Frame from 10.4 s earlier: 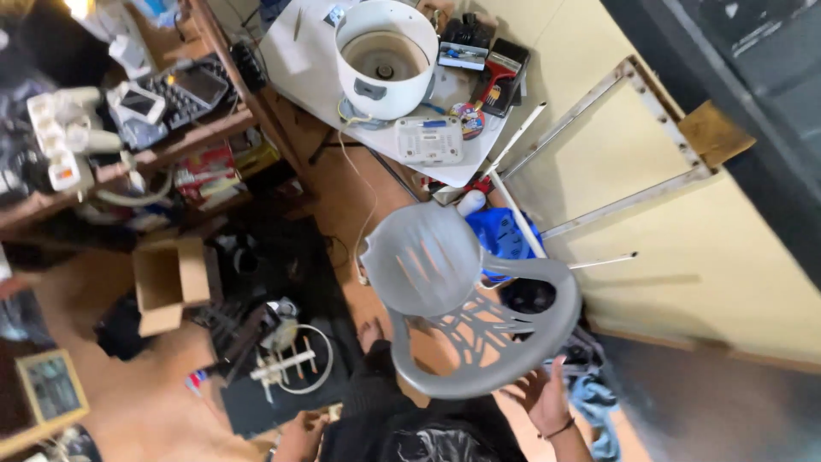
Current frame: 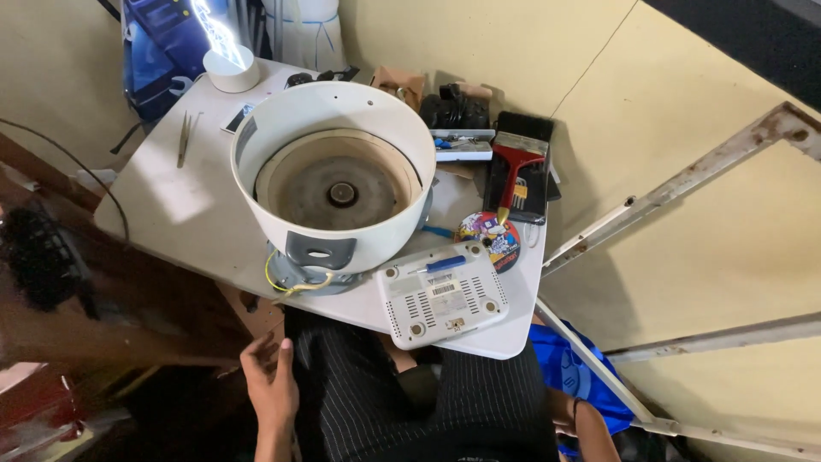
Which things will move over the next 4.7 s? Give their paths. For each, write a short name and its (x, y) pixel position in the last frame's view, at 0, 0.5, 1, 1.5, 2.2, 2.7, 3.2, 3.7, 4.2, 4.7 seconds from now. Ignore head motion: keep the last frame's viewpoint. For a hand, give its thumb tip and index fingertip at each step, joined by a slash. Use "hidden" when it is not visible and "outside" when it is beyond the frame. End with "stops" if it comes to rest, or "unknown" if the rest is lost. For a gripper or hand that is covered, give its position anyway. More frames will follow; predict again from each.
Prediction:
white plastic router: (440, 295) (429, 296) (428, 301) (442, 319) (446, 321) (448, 319) (452, 320) (452, 321) (467, 327) (465, 324)
small blue screwdriver: (443, 264) (443, 264) (443, 264) (450, 293) (464, 292) (471, 289) (528, 273) (491, 249) (485, 254) (479, 247)
left hand: (285, 341)/(271, 337) (385, 331)/(357, 301) (389, 312)/(366, 284) (400, 324)/(380, 291) (401, 308)/(392, 272) (408, 302)/(395, 272) (408, 301)/(397, 273) (412, 293)/(400, 270) (433, 302)/(416, 277) (432, 290)/(431, 273)

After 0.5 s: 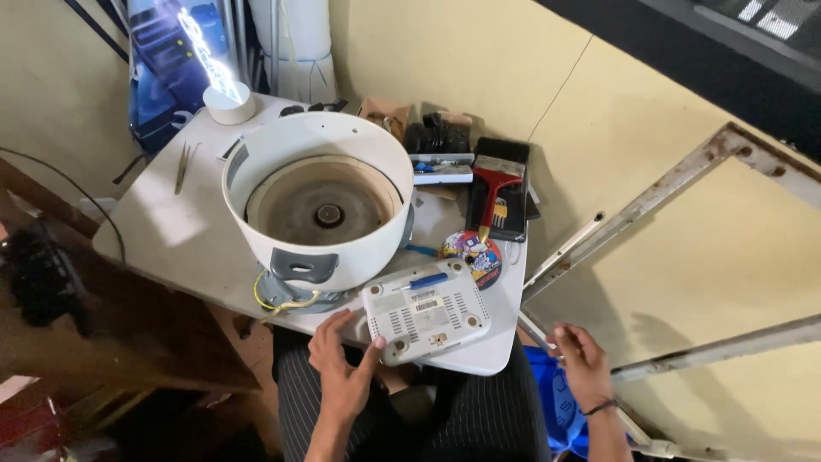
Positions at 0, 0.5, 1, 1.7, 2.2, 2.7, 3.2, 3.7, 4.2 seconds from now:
white plastic router: (426, 311) (425, 315) (438, 334) (443, 335) (444, 334) (448, 334) (448, 335) (463, 341) (461, 338)
small blue screwdriver: (425, 281) (425, 281) (444, 302) (458, 302) (465, 298) (516, 280) (481, 257) (477, 264) (471, 257)
left hand: (383, 342)/(356, 313) (386, 324)/(364, 297) (397, 336)/(378, 304) (398, 320)/(390, 286) (405, 314)/(393, 286) (405, 313)/(394, 287) (409, 306)/(397, 283) (429, 314)/(413, 290) (428, 302)/(426, 286)
right hand: (559, 332)/(554, 329) (438, 293)/(436, 266) (459, 316)/(454, 296) (471, 316)/(467, 299) (476, 310)/(473, 296) (522, 289)/(522, 280) (505, 261)/(493, 257) (490, 263)/(478, 257) (475, 267)/(469, 251)

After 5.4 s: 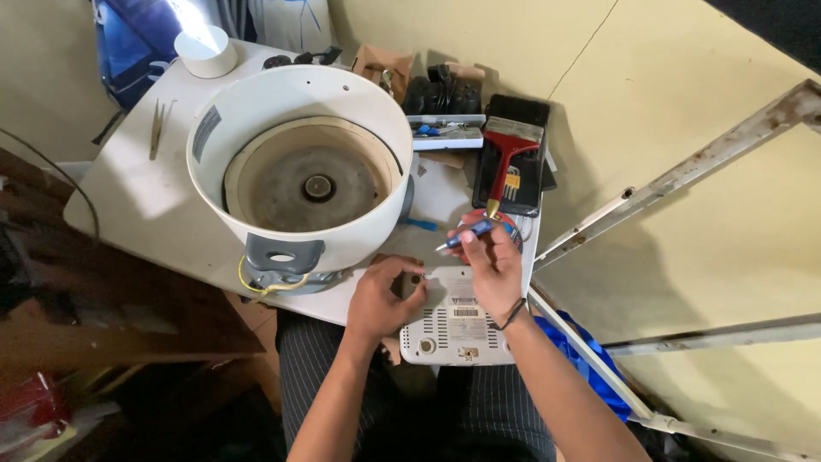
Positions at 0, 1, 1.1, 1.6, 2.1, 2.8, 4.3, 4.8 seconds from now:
small blue screwdriver: (468, 234) (452, 253) (449, 254) (450, 256) (448, 255) (438, 257) (442, 250) (422, 263)
right hand: (468, 236)/(464, 220) (452, 255)/(450, 231) (451, 256)/(448, 231) (449, 260)/(445, 234) (448, 260)/(444, 235) (430, 267)/(437, 230) (434, 256)/(443, 236) (427, 260)/(413, 243)

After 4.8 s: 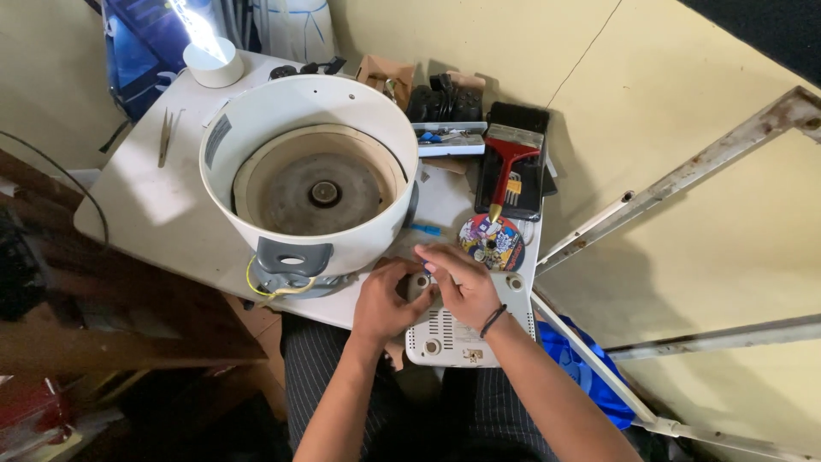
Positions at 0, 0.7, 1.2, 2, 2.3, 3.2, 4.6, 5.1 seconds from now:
right hand: (433, 262)/(418, 245) (440, 259)/(430, 243) (426, 263)/(429, 244) (419, 272)/(424, 252) (433, 260)/(424, 242) (424, 265)/(428, 244) (429, 262)/(438, 243) (438, 260)/(421, 236)

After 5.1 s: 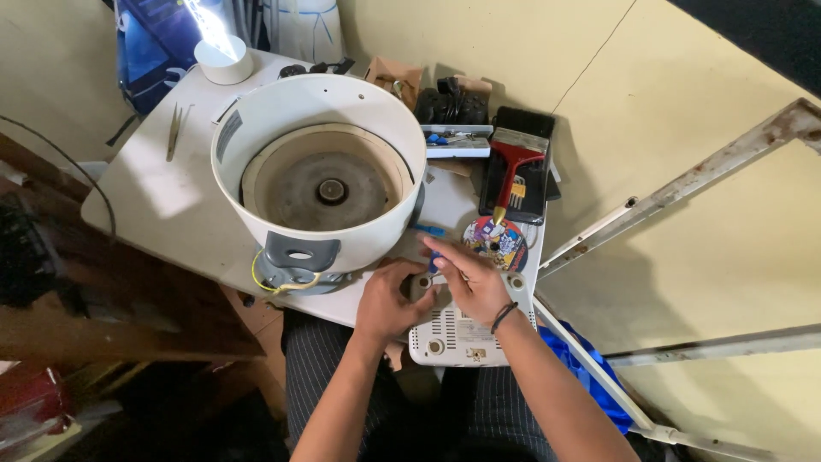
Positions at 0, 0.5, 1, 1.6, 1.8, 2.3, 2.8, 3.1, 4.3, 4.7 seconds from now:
right hand: (443, 260)/(427, 236) (422, 264)/(431, 242) (435, 262)/(428, 243) (425, 257)/(424, 239) (433, 264)/(418, 242) (426, 259)/(434, 245) (420, 263)/(423, 252) (441, 260)/(413, 256) (422, 254)/(424, 241) (431, 259)/(421, 231)

